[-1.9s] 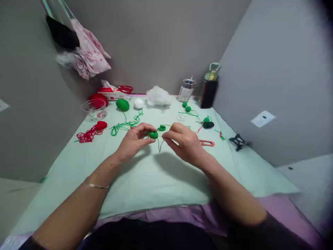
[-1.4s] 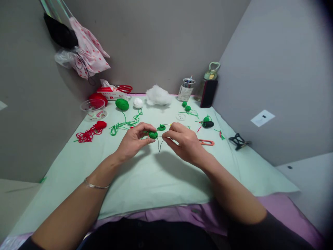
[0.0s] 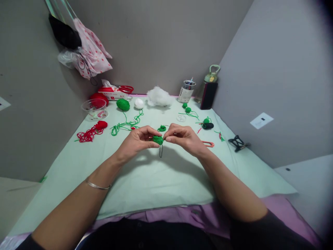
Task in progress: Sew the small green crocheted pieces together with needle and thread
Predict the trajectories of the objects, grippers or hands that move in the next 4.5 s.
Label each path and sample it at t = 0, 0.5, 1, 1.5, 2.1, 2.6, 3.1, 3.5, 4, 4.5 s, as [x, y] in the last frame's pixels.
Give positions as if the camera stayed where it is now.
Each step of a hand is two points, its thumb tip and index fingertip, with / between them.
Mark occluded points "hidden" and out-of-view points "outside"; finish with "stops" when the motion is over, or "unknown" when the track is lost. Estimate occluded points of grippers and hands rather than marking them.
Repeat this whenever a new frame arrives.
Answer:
small green crocheted ball: [158, 140] [158, 141] [160, 144] [161, 147] [157, 137] [154, 137] [150, 133] [154, 136] [156, 136] [151, 130]
needle with black thread: [164, 139] [163, 139] [167, 142] [166, 145] [160, 139] [180, 138] [276, 162] [167, 133] [161, 137] [156, 148]
left hand: [161, 146]/[160, 136] [162, 148]/[159, 138] [163, 150]/[163, 140] [164, 153]/[163, 143] [164, 141]/[159, 137] [158, 140]/[155, 136] [155, 135]/[149, 131] [160, 140]/[154, 135] [160, 140]/[157, 134] [152, 134]/[151, 129]
right hand: [165, 139]/[164, 140] [163, 139]/[165, 143] [168, 142]/[165, 143] [166, 145]/[168, 146] [161, 139]/[159, 139] [189, 124]/[189, 128] [248, 134]/[236, 139] [169, 134]/[165, 134] [163, 137]/[162, 140] [159, 148]/[159, 152]

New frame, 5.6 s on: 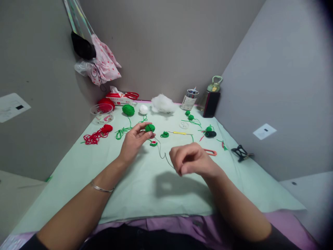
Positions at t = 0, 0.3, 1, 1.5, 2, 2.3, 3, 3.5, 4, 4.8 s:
small green crocheted ball: [150, 128] [144, 127] [157, 135] [157, 135] [157, 135] [157, 135] [160, 136] [159, 136] [159, 136] [160, 141]
needle with black thread: [181, 174] [190, 241] [164, 143] [164, 144] [163, 144] [162, 143] [163, 143] [163, 142] [163, 142] [165, 140]
left hand: [153, 132]/[151, 125] [149, 130]/[146, 126] [160, 140]/[158, 133] [160, 140]/[157, 133] [161, 140]/[156, 133] [161, 140]/[156, 133] [163, 141]/[157, 136] [162, 140]/[157, 136] [163, 140]/[158, 134] [165, 146]/[164, 138]
right hand: [178, 176]/[178, 174] [196, 239]/[199, 242] [165, 145]/[165, 147] [166, 145]/[166, 150] [164, 145]/[162, 145] [165, 145]/[161, 143] [164, 144]/[164, 146] [166, 143]/[162, 145] [164, 142]/[165, 145] [167, 140]/[164, 140]

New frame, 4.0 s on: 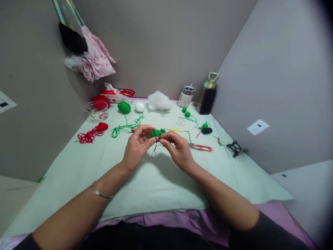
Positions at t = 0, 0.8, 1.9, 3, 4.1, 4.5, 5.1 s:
small green crocheted ball: [156, 133] [157, 138] [163, 149] [168, 158] [154, 133] stops
needle with black thread: [159, 139] [161, 137] [171, 133] [210, 124] [163, 140] stops
left hand: [159, 138]/[154, 131] [161, 143]/[160, 135] [167, 153]/[167, 147] [168, 163]/[171, 160] [157, 136]/[158, 130] [158, 137]/[159, 130] [158, 139]/[157, 130]
right hand: [161, 140]/[161, 142] [163, 137]/[161, 137] [173, 129]/[175, 132] [217, 110]/[221, 116] [163, 140]/[164, 143] stops

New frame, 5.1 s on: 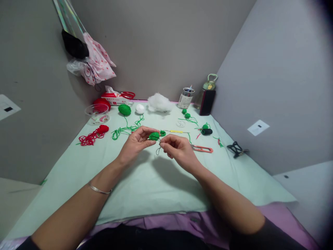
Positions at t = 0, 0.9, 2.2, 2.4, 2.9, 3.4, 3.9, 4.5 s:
small green crocheted ball: [154, 136] [154, 136] [154, 135] [156, 137] [156, 138] [161, 146] [159, 145] [156, 139]
needle with black thread: [160, 142] [159, 142] [159, 141] [160, 142] [161, 141] [180, 132] [188, 121] [165, 140]
left hand: [157, 141]/[157, 132] [156, 139]/[156, 132] [156, 138]/[157, 132] [158, 139]/[158, 133] [160, 142]/[160, 135] [163, 147]/[163, 145] [160, 147]/[164, 142] [157, 141]/[160, 135]
right hand: [161, 144]/[161, 146] [161, 143]/[157, 142] [160, 143]/[159, 143] [161, 142]/[161, 145] [161, 139]/[163, 139] [179, 124]/[181, 126] [197, 116]/[198, 117] [168, 141]/[165, 143]

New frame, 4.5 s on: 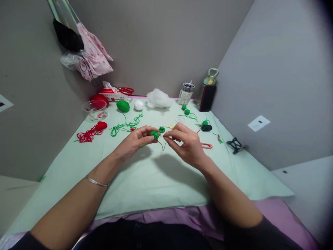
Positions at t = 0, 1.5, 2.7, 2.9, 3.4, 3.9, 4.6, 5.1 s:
small green crocheted ball: [155, 135] [155, 137] [155, 135] [157, 138] [157, 142] [154, 141] [154, 135] [155, 137]
needle with black thread: [164, 136] [163, 136] [163, 134] [163, 136] [160, 140] [200, 118] [162, 136] [162, 138]
left hand: [156, 137]/[159, 131] [159, 141]/[159, 134] [160, 139]/[159, 132] [161, 142]/[160, 135] [162, 145]/[163, 140] [158, 144]/[159, 139] [158, 140]/[158, 132] [159, 142]/[160, 135]
right hand: [167, 136]/[164, 139] [166, 136]/[164, 140] [164, 138]/[163, 136] [161, 138]/[162, 135] [162, 140]/[159, 144] [207, 111]/[204, 114] [166, 137]/[164, 141] [165, 138]/[163, 142]

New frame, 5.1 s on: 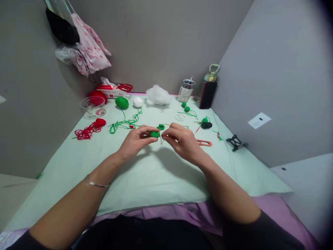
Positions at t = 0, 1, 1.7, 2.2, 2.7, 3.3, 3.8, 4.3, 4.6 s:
small green crocheted ball: [155, 134] [156, 134] [154, 133] [157, 136] [156, 137] [156, 137] [160, 144] [162, 148] [159, 145]
needle with black thread: [161, 135] [163, 136] [162, 135] [163, 137] [162, 138] [161, 140] [161, 140] [183, 121] [190, 116]
left hand: [158, 139]/[160, 132] [158, 139]/[160, 130] [158, 139]/[156, 130] [160, 142]/[159, 134] [161, 142]/[159, 134] [161, 143]/[160, 136] [163, 149]/[163, 144] [164, 143]/[167, 147] [161, 139]/[162, 144]
right hand: [165, 135]/[163, 139] [164, 135]/[166, 137] [165, 136]/[160, 137] [162, 138]/[163, 140] [162, 139]/[163, 142] [162, 139]/[160, 135] [161, 139]/[161, 142] [183, 114]/[186, 118] [188, 112]/[195, 118]

